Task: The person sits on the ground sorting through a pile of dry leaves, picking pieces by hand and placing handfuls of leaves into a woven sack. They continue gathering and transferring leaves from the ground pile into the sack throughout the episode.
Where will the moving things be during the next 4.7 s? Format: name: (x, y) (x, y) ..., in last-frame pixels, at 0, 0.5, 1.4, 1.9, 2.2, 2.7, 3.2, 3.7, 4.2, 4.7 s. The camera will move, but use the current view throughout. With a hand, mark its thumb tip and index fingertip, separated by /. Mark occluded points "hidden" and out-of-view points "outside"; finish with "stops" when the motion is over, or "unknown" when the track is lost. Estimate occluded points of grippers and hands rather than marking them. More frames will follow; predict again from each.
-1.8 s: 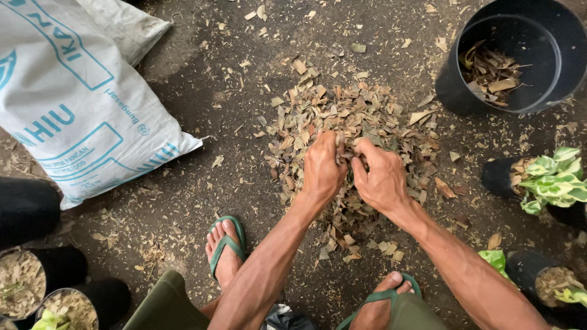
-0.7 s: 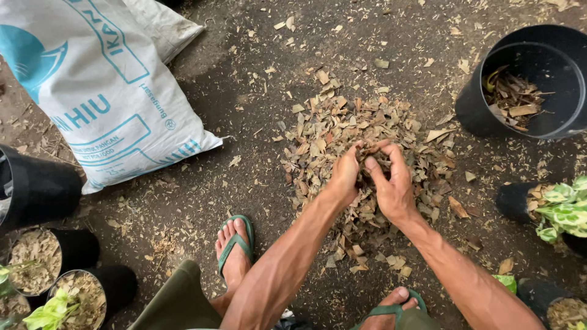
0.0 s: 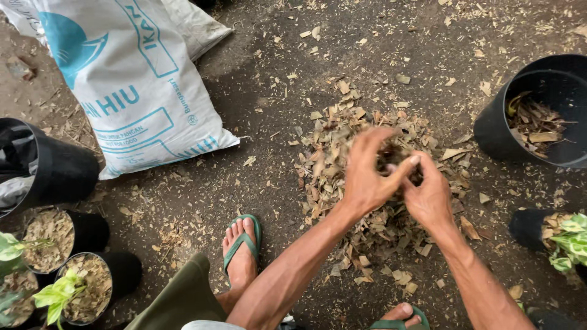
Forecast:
left hand: (416, 162)/(396, 131) (408, 164)/(391, 158) (378, 165)/(390, 168) (376, 166)/(381, 163) (409, 174)/(405, 154) (396, 170)/(384, 179) (380, 162)/(391, 170) (381, 155)/(380, 148) (293, 185)/(294, 155) (367, 203)/(373, 169)
right hand: (390, 170)/(399, 159) (388, 180)/(391, 173) (384, 175)/(388, 169) (388, 182)/(388, 185) (407, 187)/(404, 169) (395, 189)/(396, 152) (392, 167)/(397, 170) (399, 173)/(400, 177) (402, 238)/(462, 181) (407, 212)/(414, 177)

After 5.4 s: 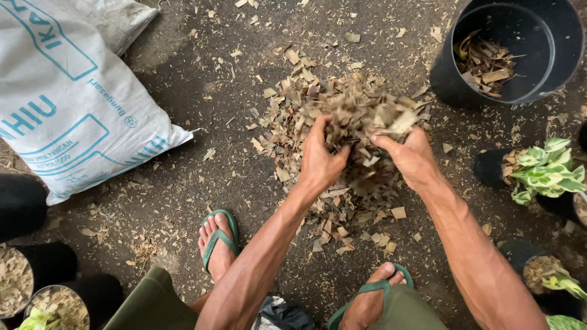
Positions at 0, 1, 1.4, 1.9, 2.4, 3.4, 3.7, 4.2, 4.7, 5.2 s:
pile of dry brown leaves: (347, 142) (341, 130) (343, 134) (341, 128) (339, 133) (334, 138) (340, 134) (343, 135) (347, 138) (341, 135)
left hand: (345, 148)/(338, 121) (328, 184)/(320, 163) (338, 224)/(301, 176) (325, 178)/(311, 159) (262, 148)/(231, 150) (304, 86)/(309, 101) (312, 91)/(327, 102) (265, 136)/(259, 139) (268, 134)/(271, 144) (283, 112)/(299, 116)
right hand: (373, 140)/(372, 130) (345, 189)/(330, 183) (359, 217)/(402, 165) (371, 183)/(388, 147) (408, 143)/(428, 114) (322, 110)/(341, 63) (366, 112)/(355, 101) (366, 117)/(349, 109) (305, 127)/(307, 65) (323, 126)/(321, 111)

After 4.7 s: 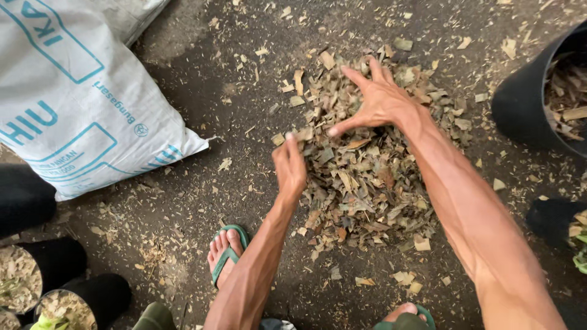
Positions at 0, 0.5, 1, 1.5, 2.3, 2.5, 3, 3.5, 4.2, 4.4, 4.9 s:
left hand: (289, 137)/(291, 144) (310, 121)/(326, 123) (345, 98)/(340, 100) (382, 103)/(383, 119) (418, 141)/(391, 117) (388, 120)/(390, 115) (368, 131)/(377, 136) (387, 125)/(386, 141) (361, 124)/(374, 139) (366, 132)/(381, 144) (376, 136)/(378, 121)
right hand: (332, 138)/(342, 64) (351, 136)/(351, 118) (387, 125)/(415, 95) (373, 134)/(389, 108) (370, 161)/(454, 99) (369, 152)/(434, 125) (378, 157)/(403, 146) (396, 153)/(409, 136) (357, 178)/(400, 157) (373, 169)/(393, 150) (377, 174)/(377, 161)

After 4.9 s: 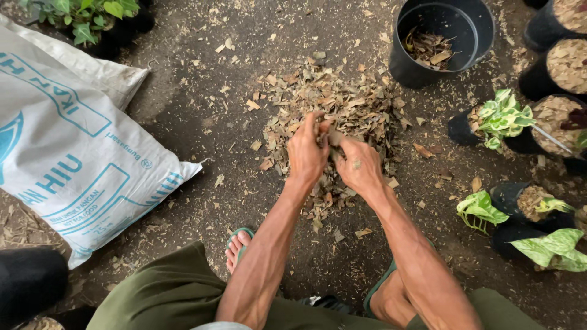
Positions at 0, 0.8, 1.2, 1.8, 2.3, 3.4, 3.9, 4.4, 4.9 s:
left hand: (325, 119)/(323, 110) (321, 128)/(337, 129) (321, 132)/(335, 134) (316, 118)/(324, 127) (332, 119)/(340, 120) (318, 129)/(338, 138) (329, 120)/(306, 117) (304, 188)/(278, 160) (326, 150)/(324, 129)
right hand: (340, 153)/(336, 144) (327, 151)/(346, 116) (337, 141)/(333, 135) (340, 136)/(342, 140) (347, 128)/(340, 127) (335, 143)/(334, 147) (358, 139)/(362, 129) (340, 193)/(386, 164) (354, 149)/(374, 115)

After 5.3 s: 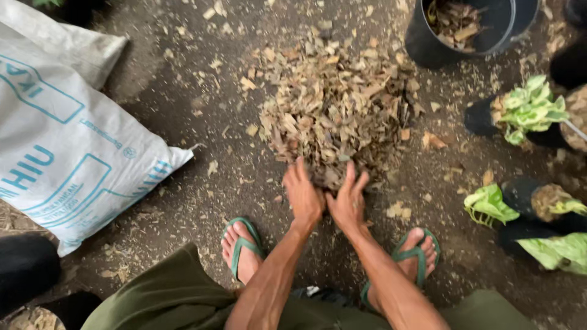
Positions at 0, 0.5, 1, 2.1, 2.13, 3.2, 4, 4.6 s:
pile of dry brown leaves: (335, 112) (336, 112) (334, 123) (337, 123) (338, 124) (344, 124) (333, 114) (332, 117)
left hand: (310, 187)/(300, 162) (318, 124)/(310, 98) (266, 115)/(235, 123) (275, 132)/(265, 137) (274, 134)/(264, 140) (284, 113)/(296, 126) (327, 89)/(309, 100) (358, 132)/(339, 125)
right hand: (324, 190)/(356, 158) (341, 130)/(373, 94) (373, 92)/(413, 76) (343, 133)/(328, 120) (339, 128)/(328, 114) (323, 119)/(304, 112) (337, 135)/(320, 110) (358, 127)/(345, 70)

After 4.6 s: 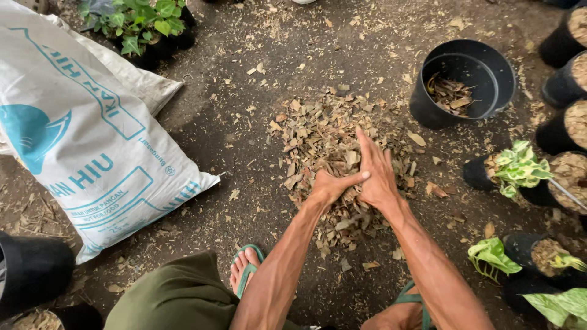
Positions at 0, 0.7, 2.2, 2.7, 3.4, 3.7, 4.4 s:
left hand: (368, 177)/(351, 171) (334, 159)/(349, 160) (337, 158)/(349, 162) (335, 161)/(341, 164) (342, 147)/(353, 168) (336, 153)/(346, 158) (335, 157)/(343, 144)
right hand: (367, 175)/(359, 124) (346, 175)/(349, 165) (347, 173)/(349, 164) (353, 175)/(353, 177) (342, 178)/(342, 162) (339, 176)/(363, 149) (345, 183)/(346, 180)

